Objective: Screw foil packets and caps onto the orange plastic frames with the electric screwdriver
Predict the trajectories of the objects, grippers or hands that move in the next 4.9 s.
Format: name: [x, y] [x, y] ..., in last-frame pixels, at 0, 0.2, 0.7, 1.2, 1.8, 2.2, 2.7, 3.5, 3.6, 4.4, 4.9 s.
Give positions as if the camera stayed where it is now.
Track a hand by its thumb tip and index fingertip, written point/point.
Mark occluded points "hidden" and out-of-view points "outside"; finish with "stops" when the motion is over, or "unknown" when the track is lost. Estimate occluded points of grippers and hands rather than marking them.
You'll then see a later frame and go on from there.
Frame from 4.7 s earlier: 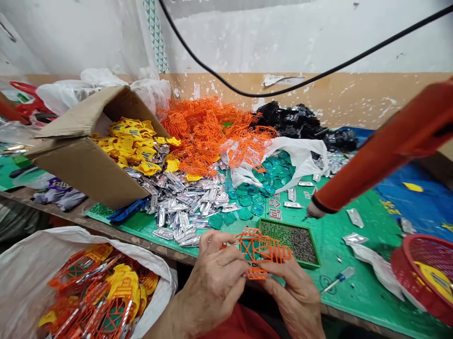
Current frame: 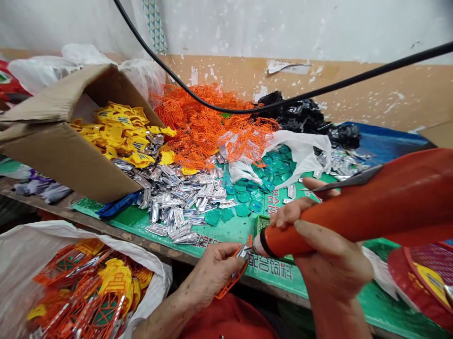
orange electric screwdriver: [361, 209] [356, 208] [357, 207] [367, 213] [369, 216] [370, 217] [362, 220] [350, 202] [345, 200] [338, 201] [337, 202]
orange plastic frame with teal cap: [236, 267] [235, 267] [236, 267] [236, 270] [234, 261] [233, 260] [237, 258] [240, 259] stops
left hand: [252, 260]/[258, 263] [250, 260]/[258, 261] [252, 258]/[255, 268] [254, 260]/[252, 269] [246, 250]/[246, 257] [243, 247]/[242, 255] [242, 243]/[237, 246] [240, 243]/[239, 250] stops
right hand: [296, 219]/[310, 187] [293, 218]/[307, 186] [290, 219]/[301, 190] [283, 227]/[296, 195] [309, 218]/[322, 215] [307, 220]/[319, 212] [302, 226]/[312, 215] [286, 217]/[296, 185] [283, 217]/[292, 185] [277, 218]/[287, 189] [266, 221]/[273, 193]

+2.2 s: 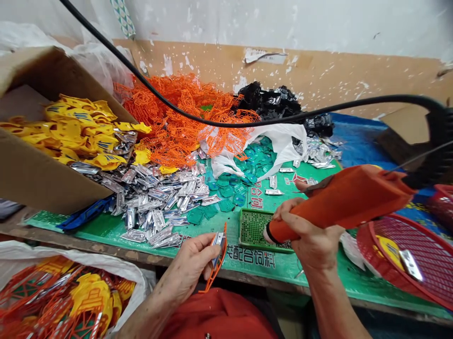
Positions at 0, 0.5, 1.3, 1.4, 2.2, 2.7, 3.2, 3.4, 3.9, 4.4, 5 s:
orange plastic frame with teal cap: [216, 258] [219, 255] [223, 256] [223, 256] [223, 256] [224, 257] stops
left hand: [225, 244]/[225, 251] [224, 241]/[220, 243] [223, 240]/[222, 247] [222, 240]/[221, 246] [223, 242]/[221, 246] [226, 241]/[224, 247] stops
right hand: [283, 210]/[294, 201] [279, 216]/[288, 205] [257, 211]/[267, 176] [254, 212]/[263, 177] [248, 214]/[259, 182] [238, 218]/[246, 188] [229, 230]/[236, 197] [231, 230]/[240, 193] [234, 229]/[239, 200] [233, 229]/[239, 193] [237, 230]/[253, 202]

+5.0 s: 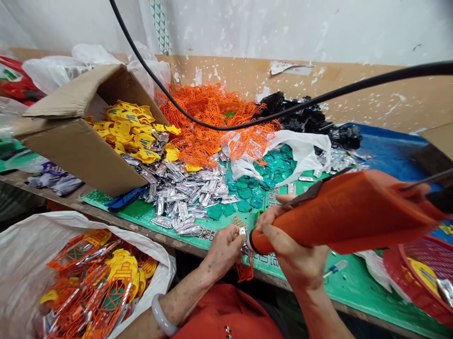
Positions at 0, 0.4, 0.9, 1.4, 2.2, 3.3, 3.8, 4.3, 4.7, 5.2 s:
orange electric screwdriver: [343, 215] [365, 207] [350, 199] [338, 193] stops
orange plastic frame with teal cap: [244, 250] [245, 246] [250, 257] [239, 268] [178, 264] [212, 258] [213, 249] [224, 242] [227, 239] [233, 239]
silver foil packet: hidden hidden hidden hidden hidden [227, 248] [225, 241] [236, 242] [235, 244] [234, 245]
left hand: [246, 235]/[242, 243] [245, 232]/[244, 241] [253, 254]/[252, 250] [228, 264]/[234, 261] [163, 240]/[172, 237] [215, 238]/[213, 230] [218, 235]/[215, 226] [219, 233]/[206, 213] [228, 240]/[238, 237] [229, 238]/[232, 238]
right hand: [263, 221]/[279, 199] [302, 213]/[322, 180] unknown

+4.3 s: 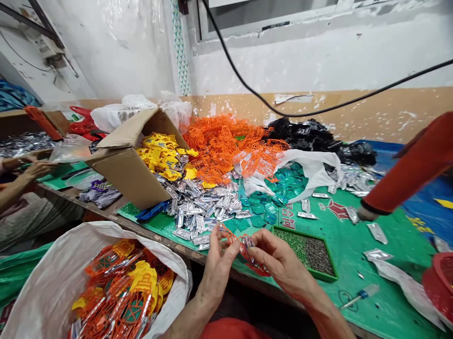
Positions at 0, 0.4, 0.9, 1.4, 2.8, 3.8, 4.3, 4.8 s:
orange plastic frame with teal cap: [241, 251] [243, 249] [249, 250] [251, 248] [258, 254] [258, 257] [259, 253] [256, 253]
silver foil packet: [252, 250] [251, 253] [249, 256] [252, 256] [258, 279] hidden hidden hidden
left hand: [236, 242]/[223, 225] [244, 248]/[253, 248] [245, 248]/[247, 250] [243, 249]/[245, 249] [260, 284]/[266, 273] [257, 282]/[267, 279] [241, 270]/[250, 270] [240, 274]/[251, 274]
right hand: [248, 246]/[250, 254] [247, 257]/[243, 261] [253, 255]/[258, 256] [259, 259]/[261, 249] [276, 280]/[269, 276] [271, 279]/[265, 274] [271, 276]/[265, 271] [270, 274]/[263, 271]

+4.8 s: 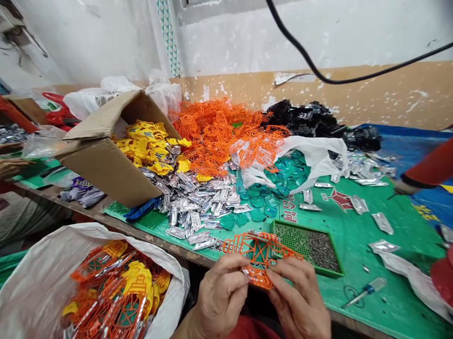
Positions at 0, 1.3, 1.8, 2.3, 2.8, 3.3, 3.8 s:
orange electric screwdriver: [432, 169] hidden hidden outside [414, 144] [402, 206] [396, 210]
orange plastic frame with teal cap: [258, 256] [253, 276] [242, 277] [255, 270] [250, 259] [254, 259] [258, 269]
silver foil packet: hidden [260, 294] [247, 267] [256, 263] [251, 250] [253, 253] [257, 262]
left hand: [240, 279]/[253, 283] [256, 299]/[254, 306] [248, 276]/[244, 299] [252, 264]/[263, 281] [250, 254]/[258, 256] [255, 255]/[263, 256] [260, 261]/[267, 267]

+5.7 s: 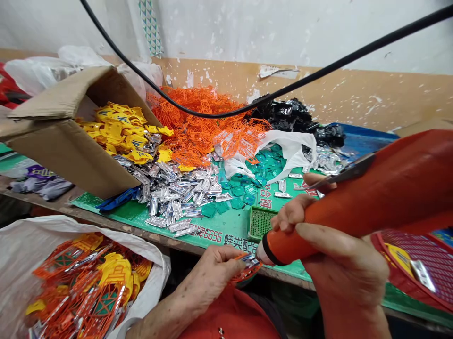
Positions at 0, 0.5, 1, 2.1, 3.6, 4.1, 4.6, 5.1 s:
orange electric screwdriver: [368, 202] [368, 206] [364, 213] [351, 193] [342, 199] [369, 188] [325, 186] [321, 188]
orange plastic frame with teal cap: [244, 268] [244, 271] [245, 272] [224, 242] [234, 245] [233, 236] [229, 242] [227, 242]
silver foil packet: [248, 261] [249, 263] [249, 265] [224, 231] [234, 244] [231, 233] [231, 239] [231, 241]
left hand: [255, 264]/[258, 278] [255, 267]/[259, 277] [259, 267]/[263, 283] [230, 231]/[235, 228] [232, 245]/[238, 250] [228, 236]/[235, 235] [232, 241]/[239, 240] [233, 241]/[239, 243]
right hand: [297, 222]/[312, 182] [299, 226]/[314, 184] [284, 234]/[292, 204] [297, 202]/[312, 197] [295, 204]/[307, 200] [330, 194]/[345, 183] [277, 203]/[294, 179] [270, 206]/[283, 174]

